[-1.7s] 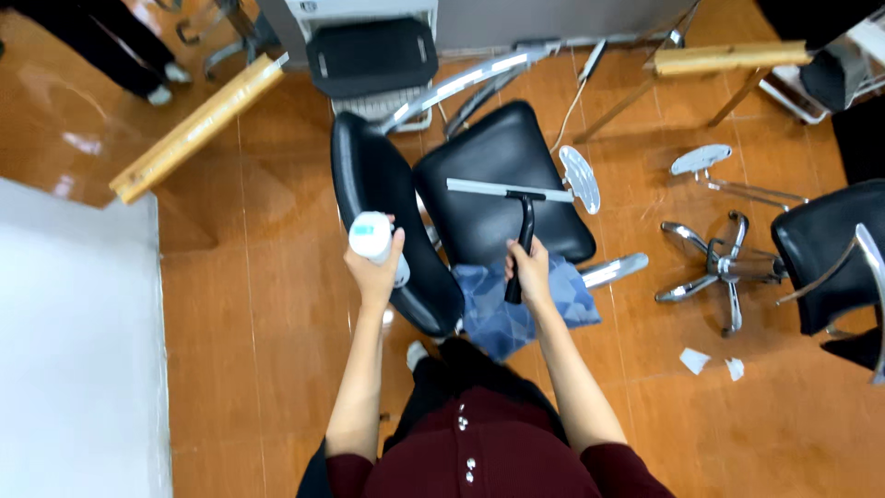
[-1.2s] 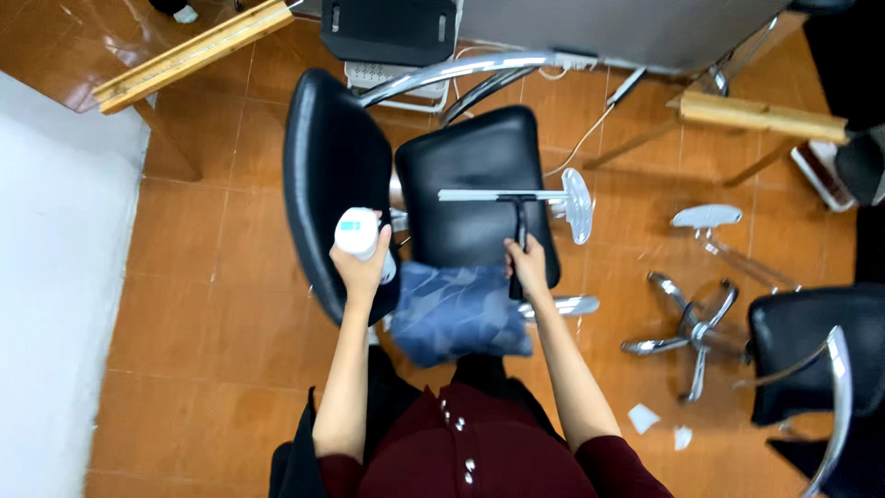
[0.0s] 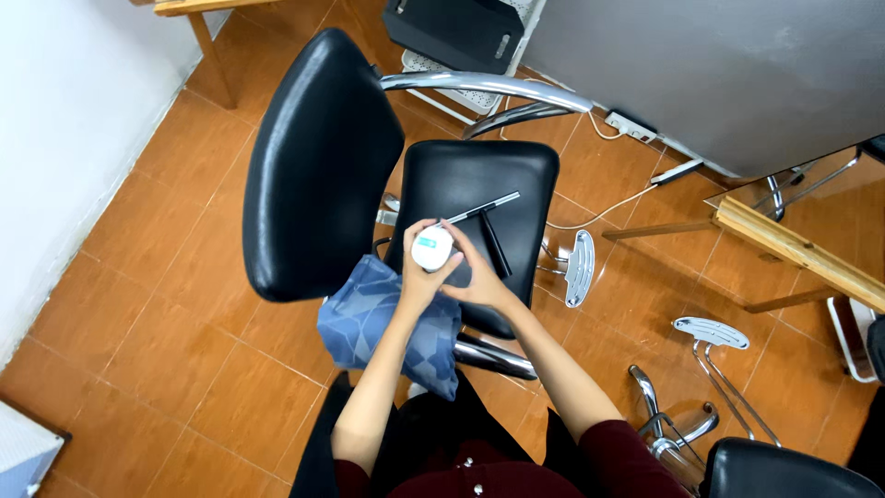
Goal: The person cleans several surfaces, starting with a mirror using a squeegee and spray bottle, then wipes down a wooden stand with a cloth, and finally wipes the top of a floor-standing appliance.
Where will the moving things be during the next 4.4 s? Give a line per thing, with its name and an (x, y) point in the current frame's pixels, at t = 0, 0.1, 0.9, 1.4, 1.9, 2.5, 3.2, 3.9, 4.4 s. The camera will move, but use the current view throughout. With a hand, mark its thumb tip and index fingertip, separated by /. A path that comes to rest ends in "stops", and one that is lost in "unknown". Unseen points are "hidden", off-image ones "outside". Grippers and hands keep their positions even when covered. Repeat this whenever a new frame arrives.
white spray bottle: (433, 250) (441, 262) (472, 383) (471, 409) (452, 365) (518, 315) (554, 324) (422, 411) (442, 424)
blue patterned cloth: (387, 326) (387, 326) (387, 326) (385, 344) (368, 351) (461, 266) (498, 277) (391, 337) (402, 341)
black cloth: hidden hidden hidden hidden (408, 389) (403, 331) (406, 316) (257, 416) (290, 400)
left hand: (460, 258)/(434, 226) (466, 275)/(429, 232) (439, 376)/(365, 364) (413, 389)/(401, 378) (360, 409)/(356, 403) (419, 352)/(359, 351) (354, 321)/(371, 322) (232, 479)/(244, 444) (245, 464)/(256, 433)
right hand: (439, 291)/(445, 226) (437, 299)/(443, 236) (453, 385)/(445, 343) (470, 422)/(442, 386) (442, 375)/(418, 330) (526, 290)/(490, 263) (565, 299)/(530, 268) (424, 422)/(414, 387) (433, 441)/(414, 413)

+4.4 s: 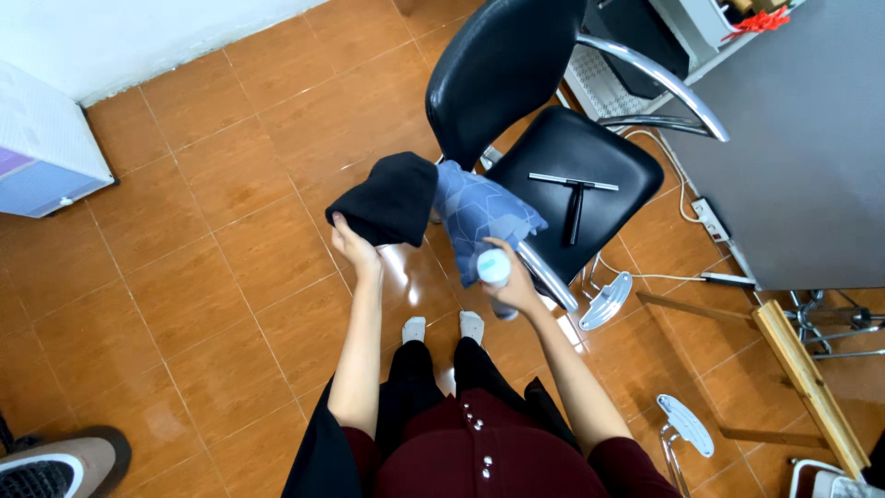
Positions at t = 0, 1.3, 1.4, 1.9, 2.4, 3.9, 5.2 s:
white spray bottle: (496, 279) (512, 253) (501, 247) (388, 244) (172, 357) outside outside
black cloth: (387, 201) (424, 237) (429, 226) (302, 265) (161, 334) outside outside
left hand: (334, 218)/(349, 207) (352, 204)/(367, 189) (347, 220)/(373, 204) (243, 270)/(261, 243) (94, 377)/(124, 326) outside outside
right hand: (481, 288)/(480, 259) (526, 227)/(498, 180) (511, 221)/(489, 174) (372, 244)/(359, 211) (163, 383)/(143, 364) outside outside

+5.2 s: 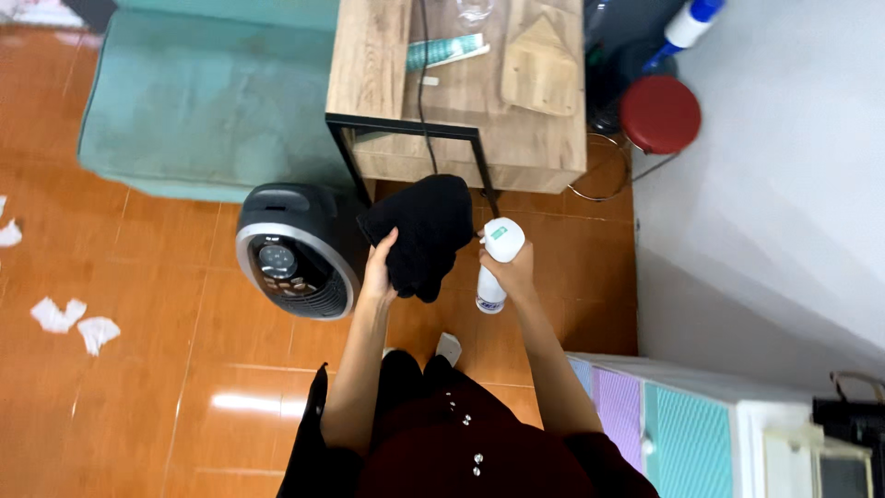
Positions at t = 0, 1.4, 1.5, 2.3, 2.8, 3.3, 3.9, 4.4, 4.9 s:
white spray bottle: (498, 263) (438, 140) (438, 153) (373, 109) (380, 118) (328, 108) (322, 102) (320, 115) (313, 114)
black cloth: (420, 232) (290, 147) (287, 144) (378, 73) (426, 113) (385, 76) (379, 34) (364, 64) (384, 103)
left hand: (392, 233)/(398, 219) (262, 148)/(269, 143) (260, 146)/(267, 142) (365, 117)/(369, 102) (390, 125)/(384, 101) (344, 108)/(329, 97) (322, 100)/(316, 90) (332, 118)/(329, 103) (306, 108)/(322, 106)
right hand: (482, 252)/(483, 237) (427, 122)/(436, 111) (426, 134)/(432, 125) (353, 103)/(375, 50) (426, 101)/(414, 76) (392, 128)/(377, 107) (354, 65)/(344, 38) (351, 107)/(324, 79) (367, 145)/(349, 115)

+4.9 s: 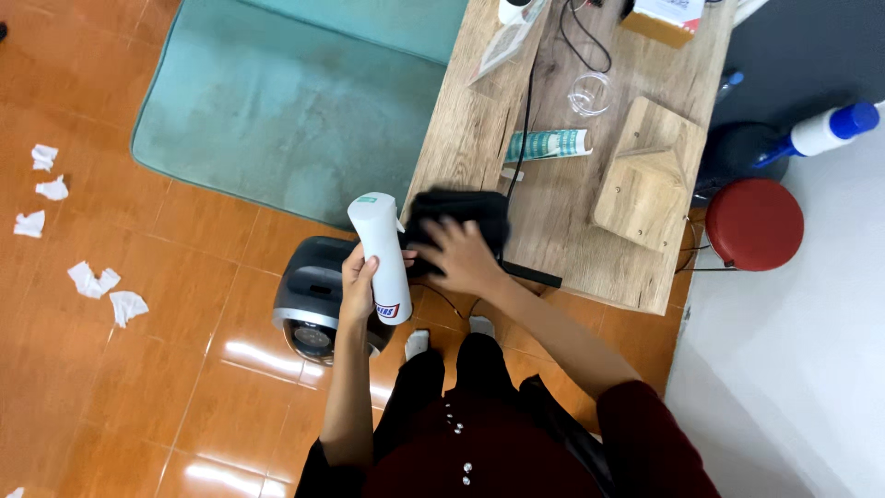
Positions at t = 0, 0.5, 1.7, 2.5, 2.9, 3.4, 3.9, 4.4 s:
white spray bottle: (380, 256) (385, 237) (434, 197) (615, 251) (645, 254) (642, 284) (683, 282) (707, 231)
black cloth: (459, 228) (480, 160) (606, 190) (714, 249) (752, 245) (755, 259) (760, 259) (781, 214)
left hand: (375, 256)/(392, 240) (404, 249)/(401, 233) (466, 205)/(445, 189) (645, 264)/(643, 232) (673, 262)/(665, 245) (665, 278)/(642, 268) (707, 290)/(688, 272) (732, 236)/(712, 225)
right hand: (430, 270)/(418, 236) (451, 161)/(459, 126) (643, 178)/(609, 167) (763, 234)/(724, 216) (789, 226)/(754, 220) (790, 233)/(750, 231) (794, 235)/(758, 232) (816, 185)/(783, 183)

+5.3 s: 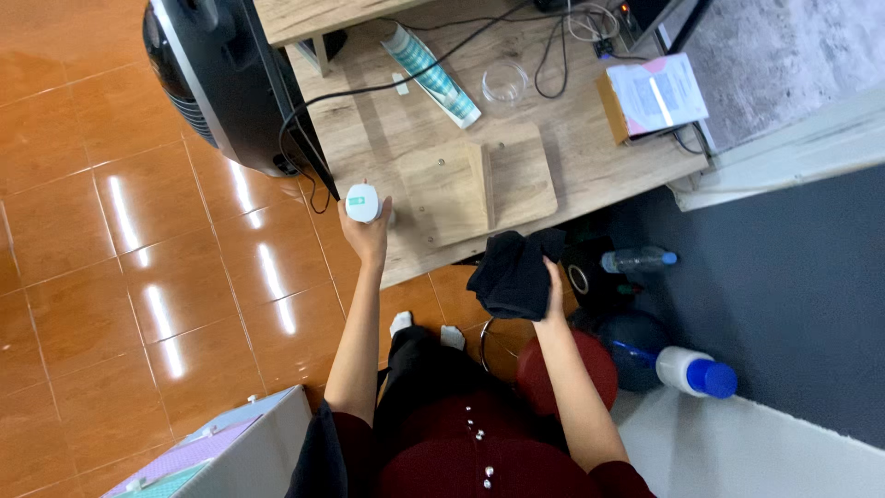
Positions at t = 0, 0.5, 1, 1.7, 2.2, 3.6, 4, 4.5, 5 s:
white spray bottle: (366, 206) (354, 191) stops
black cloth: (514, 274) (506, 257) (497, 231) (445, 169) (461, 234) (453, 225) (524, 225) (508, 144) (536, 204)
wooden stand: (478, 184) (478, 184) (478, 184) (478, 177) (476, 177) (476, 172) (478, 177) (460, 167) (491, 191)
left hand: (392, 198)/(364, 187) (379, 194)/(351, 184) (425, 218)/(408, 205) (421, 223)/(423, 217) (420, 226)/(424, 222) (417, 231)/(414, 225) (417, 211)/(411, 212) (418, 204)/(399, 207) (430, 201)/(415, 203)
right hand: (548, 259)/(527, 250) (539, 238)/(517, 229) (502, 233)/(525, 206) (421, 173)/(425, 142) (437, 239)/(443, 211) (431, 245)/(429, 211) (509, 237)/(524, 212) (488, 145)/(492, 113) (514, 217)/(523, 185)

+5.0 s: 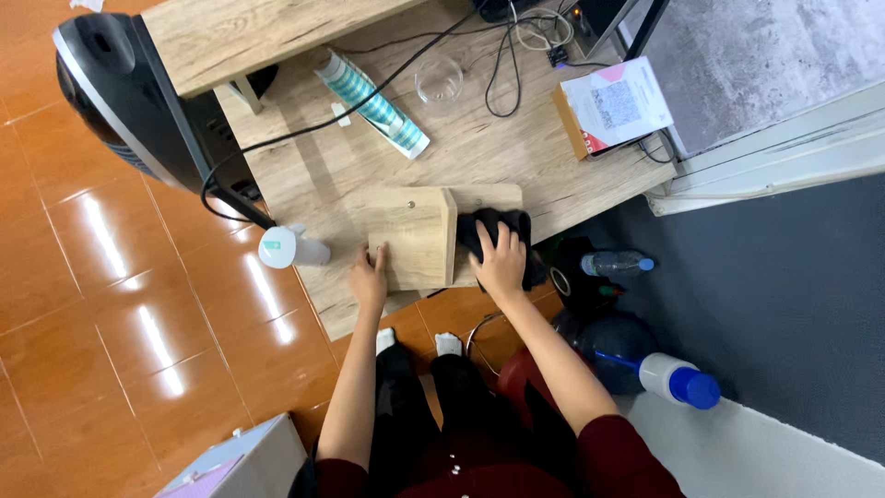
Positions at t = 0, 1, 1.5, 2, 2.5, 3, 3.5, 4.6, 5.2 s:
black cloth: (494, 241) (495, 247) (497, 255) (472, 199) (436, 199) (472, 210) (464, 272) (540, 182) (540, 182)
wooden stand: (440, 237) (437, 234) (434, 229) (424, 225) (419, 232) (411, 231) (414, 228) (423, 236) (460, 251)
left hand: (383, 243)/(369, 243) (380, 243)/(368, 243) (378, 242)/(368, 244) (377, 244)/(363, 244) (375, 247)/(366, 251) (372, 244)/(365, 250) (371, 245)/(363, 250) (365, 251)/(364, 250) (353, 241)/(364, 217)
right hand: (472, 254)/(477, 222) (477, 258)/(479, 225) (470, 267)/(473, 237) (459, 198)/(455, 164) (403, 226)/(405, 204) (468, 211)/(481, 181) (464, 268)/(471, 242) (497, 201)/(499, 198) (569, 214)/(552, 192)

